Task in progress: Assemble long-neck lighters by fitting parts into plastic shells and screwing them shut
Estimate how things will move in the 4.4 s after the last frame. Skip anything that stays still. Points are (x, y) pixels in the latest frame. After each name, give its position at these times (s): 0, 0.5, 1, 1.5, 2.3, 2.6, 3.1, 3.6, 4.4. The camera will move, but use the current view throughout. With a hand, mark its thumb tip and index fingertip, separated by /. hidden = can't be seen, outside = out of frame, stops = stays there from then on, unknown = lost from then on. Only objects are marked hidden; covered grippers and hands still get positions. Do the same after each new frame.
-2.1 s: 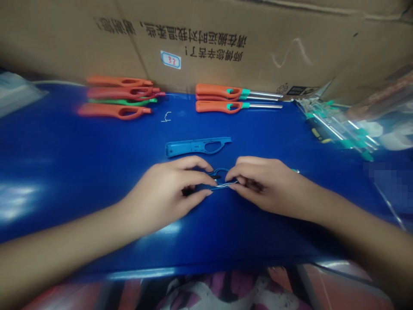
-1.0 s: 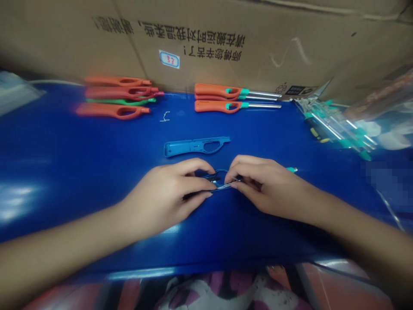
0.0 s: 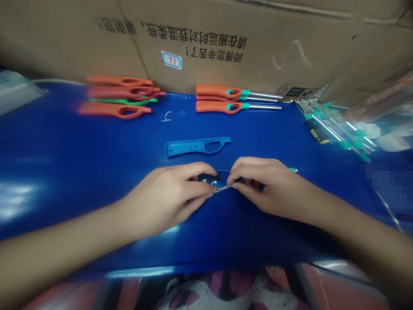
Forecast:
blue lighter shell with metal neck: (223, 179) (224, 179) (224, 178) (225, 174) (226, 170) (225, 170) (224, 170) (224, 176) (222, 181)
green plastic trigger: hidden hidden hidden hidden hidden hidden (333, 108) (249, 144) (221, 180)
left hand: (210, 192)/(213, 199) (208, 193)/(216, 194) (208, 195)/(214, 192) (205, 184)/(215, 180) (199, 174)/(212, 165) (197, 176)/(211, 168) (201, 178)/(212, 164) (202, 183)/(214, 172) (206, 192)/(215, 178)
right hand: (236, 183)/(228, 188) (242, 187)/(236, 192) (245, 187)/(239, 193) (245, 173)/(246, 178) (302, 112)/(294, 114) (317, 121)/(315, 120) (321, 118)/(321, 124) (255, 152)/(255, 150) (234, 181)/(233, 185)

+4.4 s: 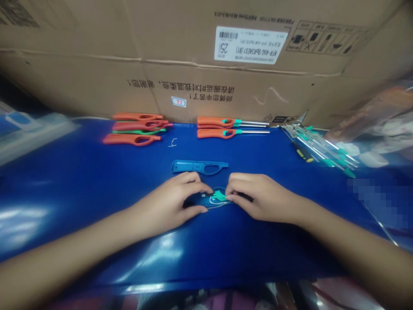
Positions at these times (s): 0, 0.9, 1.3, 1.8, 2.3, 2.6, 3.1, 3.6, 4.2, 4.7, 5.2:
left hand: (206, 208)/(214, 195) (207, 208)/(215, 197) (206, 209)/(213, 197) (207, 209)/(222, 201) (207, 210)/(222, 201) (206, 208)/(221, 205) (208, 207)/(221, 207) (208, 206)/(221, 207) (209, 204)/(221, 203) (209, 205)/(222, 203) (208, 204)/(225, 201)
right hand: (231, 197)/(230, 201) (229, 200)/(231, 205) (227, 201)/(232, 205) (237, 202)/(234, 205) (241, 206)/(242, 213) (241, 210)/(239, 212) (237, 217)/(239, 220) (236, 219)/(231, 214) (238, 217)/(229, 208) (235, 215)/(229, 208) (236, 213)/(233, 208)

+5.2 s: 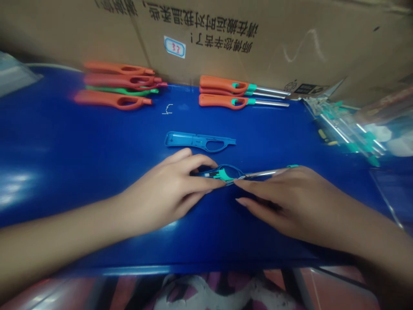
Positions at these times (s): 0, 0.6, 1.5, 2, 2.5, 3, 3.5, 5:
left hand: (208, 186)/(229, 184) (208, 187)/(227, 185) (209, 191)/(216, 184) (192, 188)/(215, 182) (202, 188)/(217, 185) (202, 185)/(216, 184) (203, 185)/(216, 183) (208, 150)/(214, 157)
right hand: (242, 199)/(236, 192) (243, 199)/(236, 194) (237, 199)/(223, 171) (237, 204)/(220, 172) (238, 206)/(220, 173) (324, 104)/(317, 98) (303, 111)/(303, 112) (227, 184)/(224, 184)

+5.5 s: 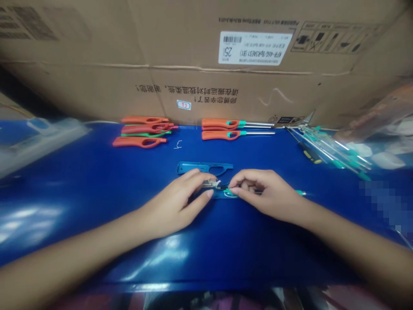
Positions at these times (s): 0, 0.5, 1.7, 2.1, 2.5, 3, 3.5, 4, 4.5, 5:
clear gas tank with white valve: (206, 184) (211, 192) stops
left hand: (211, 191)/(220, 183) (215, 197)/(217, 194) (216, 199)/(218, 196) (218, 201)/(219, 198) (219, 200)/(221, 197) (218, 197)/(221, 191) (221, 196)/(225, 191) stops
right hand: (231, 191)/(230, 193) (229, 195)/(229, 196) (229, 196)/(229, 199) (229, 197)/(230, 202) (229, 195)/(230, 199) (230, 193)/(231, 197) stops

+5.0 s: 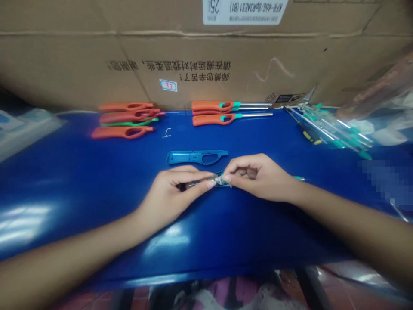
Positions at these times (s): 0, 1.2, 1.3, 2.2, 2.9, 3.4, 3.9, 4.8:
left hand: (214, 184)/(218, 177) (215, 181)/(219, 176) (213, 182)/(217, 176) (199, 183)/(204, 179) (199, 183)/(206, 180) (198, 184)/(205, 181) (198, 184)/(205, 182) (200, 186)/(204, 184)
right hand: (223, 179)/(226, 184) (223, 179)/(225, 183) (224, 178)/(225, 182) (230, 181)/(216, 173) (230, 199)/(211, 183) (233, 206)/(209, 183) (236, 200)/(213, 182) (232, 203)/(212, 183)

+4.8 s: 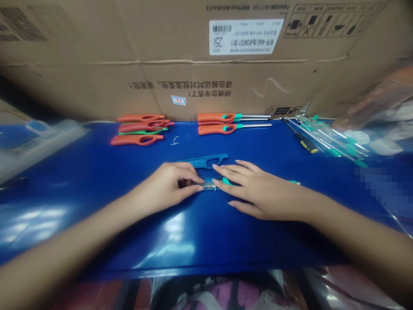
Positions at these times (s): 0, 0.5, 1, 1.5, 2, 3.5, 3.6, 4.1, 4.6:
blue plastic shell half (cover): (199, 162) (199, 162) (199, 162) (199, 162) (199, 162) (199, 163) (198, 162) (209, 165) (218, 177)
left hand: (204, 188)/(207, 187) (203, 191)/(209, 181) (210, 201)/(226, 191) (210, 201)/(225, 189) (211, 201)/(224, 188) (190, 174)/(197, 165) (189, 175)/(198, 165) (197, 170)/(204, 163) (202, 187)/(210, 174)
right hand: (233, 205)/(214, 186) (239, 187)/(239, 187) (238, 185)/(239, 190) (239, 184)/(239, 186) (237, 183)/(240, 184) (242, 179)/(242, 182) (244, 179)/(243, 183) (237, 177)/(227, 149) (231, 186)/(227, 173)

